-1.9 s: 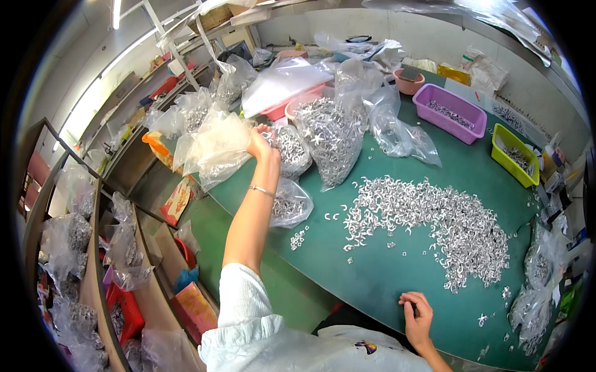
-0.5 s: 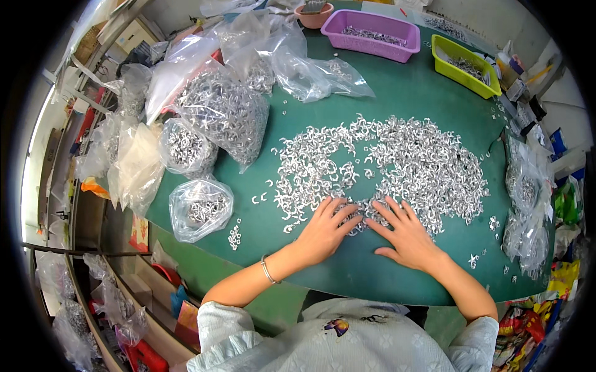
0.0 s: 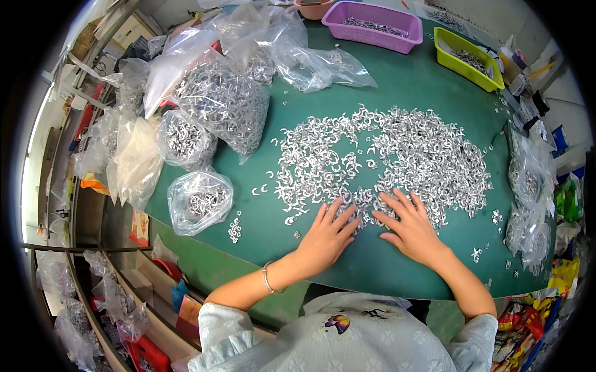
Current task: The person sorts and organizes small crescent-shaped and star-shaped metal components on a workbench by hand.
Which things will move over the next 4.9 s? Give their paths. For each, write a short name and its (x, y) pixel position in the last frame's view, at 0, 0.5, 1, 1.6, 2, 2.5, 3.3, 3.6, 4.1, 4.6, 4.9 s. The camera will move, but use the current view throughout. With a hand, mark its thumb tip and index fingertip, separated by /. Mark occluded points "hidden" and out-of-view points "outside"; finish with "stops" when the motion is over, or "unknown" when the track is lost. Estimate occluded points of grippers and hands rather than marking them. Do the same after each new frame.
small silver metal piece: hidden hidden (338, 147) (393, 227) (396, 244) (398, 248) hidden hidden hidden hidden hidden
left hand: (349, 242)/(360, 219) (330, 153)/(331, 149) (334, 152)/(337, 148) (384, 235)/(389, 223) (380, 250)/(389, 239) (382, 254)/(391, 245) (413, 150)/(420, 134) (352, 220)/(356, 192) (318, 230)/(326, 212) (354, 269)/(372, 255) (340, 242)/(355, 221)
right hand: (383, 237)/(376, 215) (398, 229)/(398, 216) (404, 233)/(403, 222) (398, 228)/(396, 222) (396, 248)/(399, 237) (396, 253)/(399, 242) (401, 239)/(396, 231) (391, 237)/(393, 210) (405, 239)/(411, 215) (378, 252)/(386, 211) (379, 260)/(387, 223)

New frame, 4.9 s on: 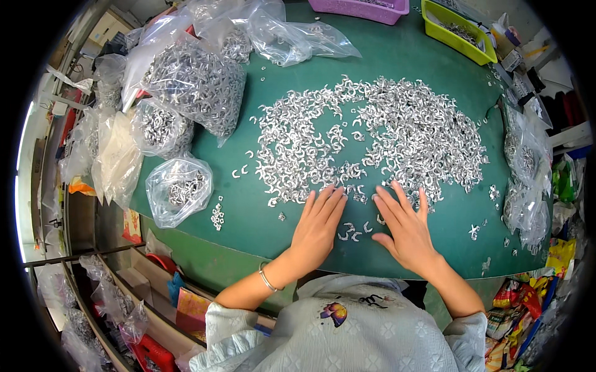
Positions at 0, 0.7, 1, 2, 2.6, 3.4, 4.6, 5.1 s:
left hand: (328, 223)/(343, 199) (332, 236)/(348, 216) (317, 234)/(331, 213) (325, 227)/(337, 208) (304, 211)/(315, 190) (307, 218)/(319, 191) (340, 231)/(352, 215) (341, 238)/(345, 229)
right hand: (371, 240)/(378, 200) (369, 236)/(370, 197) (383, 232)/(389, 195) (362, 243)/(361, 206) (367, 247)/(366, 206) (365, 250)/(364, 207) (392, 245)/(391, 207) (377, 258)/(377, 222)

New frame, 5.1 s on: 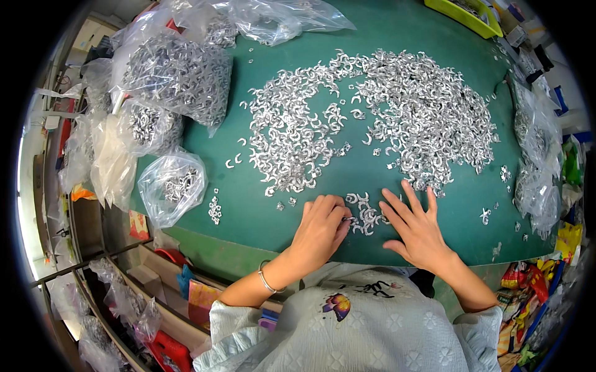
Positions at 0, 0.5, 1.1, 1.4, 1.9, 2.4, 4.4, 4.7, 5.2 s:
handful of silver crescent pieces: (364, 215) (357, 216) (355, 217) (356, 216) (358, 226) (364, 222) (393, 210) (393, 212) (408, 213)
left hand: (346, 224)/(349, 215) (340, 215)/(344, 203) (334, 216)/(340, 207) (334, 223)/(348, 214) (323, 226)/(328, 214) (237, 216)/(232, 207) (365, 219)/(389, 199) (370, 223)/(390, 208) (405, 206)/(408, 193)
right hand: (385, 244)/(383, 206) (372, 220)/(364, 203) (365, 234)/(358, 207) (368, 233)/(362, 206) (367, 246)/(358, 213) (378, 237)/(370, 207) (410, 234)/(419, 195) (406, 221)/(409, 185) (406, 233)/(417, 194)

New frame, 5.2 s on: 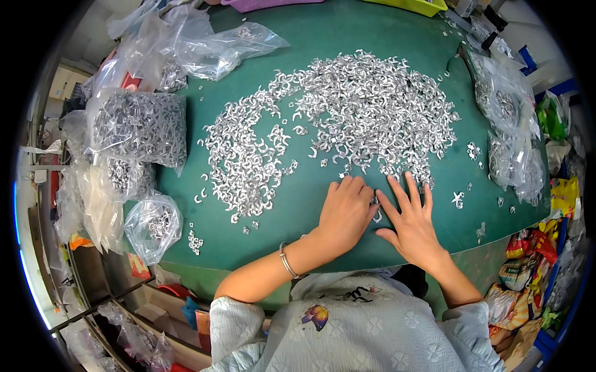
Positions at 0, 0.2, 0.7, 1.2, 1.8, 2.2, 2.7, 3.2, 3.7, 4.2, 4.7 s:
handful of silver crescent pieces: (374, 214) (374, 214) (370, 217) (367, 225) stops
left hand: (370, 208)/(370, 195) (349, 197)/(349, 183) (356, 223)/(366, 207) (338, 195)/(340, 186) (356, 202)/(365, 184) (357, 210)/(367, 191) (343, 207)/(347, 199) (345, 213)/(349, 206) (341, 214)/(354, 194) (346, 199)/(362, 180) (342, 229)/(364, 210)
right hand: (377, 234)/(380, 194) (376, 238)/(378, 199) (381, 248)/(379, 216) (368, 267)/(366, 223) (377, 227)/(387, 183) (394, 202)/(395, 175) (386, 215)/(389, 200) (387, 202)/(391, 195) (386, 217)/(385, 204) (384, 218)/(384, 195) (376, 221)/(375, 185)

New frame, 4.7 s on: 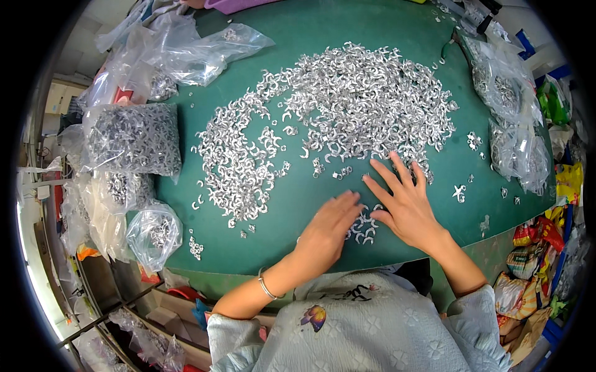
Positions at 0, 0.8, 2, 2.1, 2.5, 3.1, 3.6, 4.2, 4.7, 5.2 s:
handful of silver crescent pieces: (362, 228) (323, 243) (329, 250) (329, 250) (329, 250) (329, 250) (329, 250) (333, 247) (312, 257) (317, 270)
small silver crescent piece: hidden hidden (327, 232) (330, 234) (336, 237) (341, 240) hidden hidden hidden hidden
left hand: (339, 229)/(360, 208) (326, 286)/(337, 283) (324, 238)/(325, 228) (326, 240)/(327, 229) (333, 242)/(332, 232) (336, 244)/(335, 228) (280, 211)/(277, 200) (320, 239)/(327, 225) (327, 247)/(364, 257) (323, 246)/(350, 249)
right hand: (374, 218)/(371, 182) (351, 250)/(335, 216) (331, 240)/(335, 232) (332, 242)/(337, 233) (340, 237)/(342, 232) (346, 237)/(346, 232) (365, 202)/(366, 199) (367, 217)/(361, 206) (330, 260)/(307, 230) (340, 282)/(320, 270)

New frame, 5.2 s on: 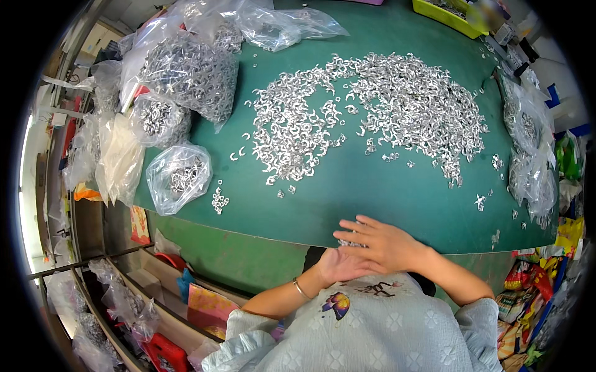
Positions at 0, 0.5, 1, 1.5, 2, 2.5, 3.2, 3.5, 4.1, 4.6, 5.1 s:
handful of silver crescent pieces: (352, 242) (355, 259) (260, 260) (141, 119) hidden hidden hidden hidden hidden hidden hidden
left hand: (346, 231)/(375, 236) (361, 232)/(373, 240) (271, 223)/(277, 236) (133, 117)/(137, 110) (134, 116)/(137, 109) (325, 160)/(317, 128) (311, 203)/(309, 177) (321, 198)/(320, 172) (318, 212)/(319, 198) (324, 211)/(328, 192) (339, 210)/(345, 191)
right hand: (358, 267)/(343, 250) (368, 265)/(366, 258) (389, 219)/(384, 216) (384, 220)/(380, 218) (379, 223)/(377, 220) (361, 134)/(358, 108) (362, 217)/(348, 191) (353, 195)/(345, 159) (375, 231)/(363, 204) (385, 220)/(381, 189) (382, 232)/(380, 199)

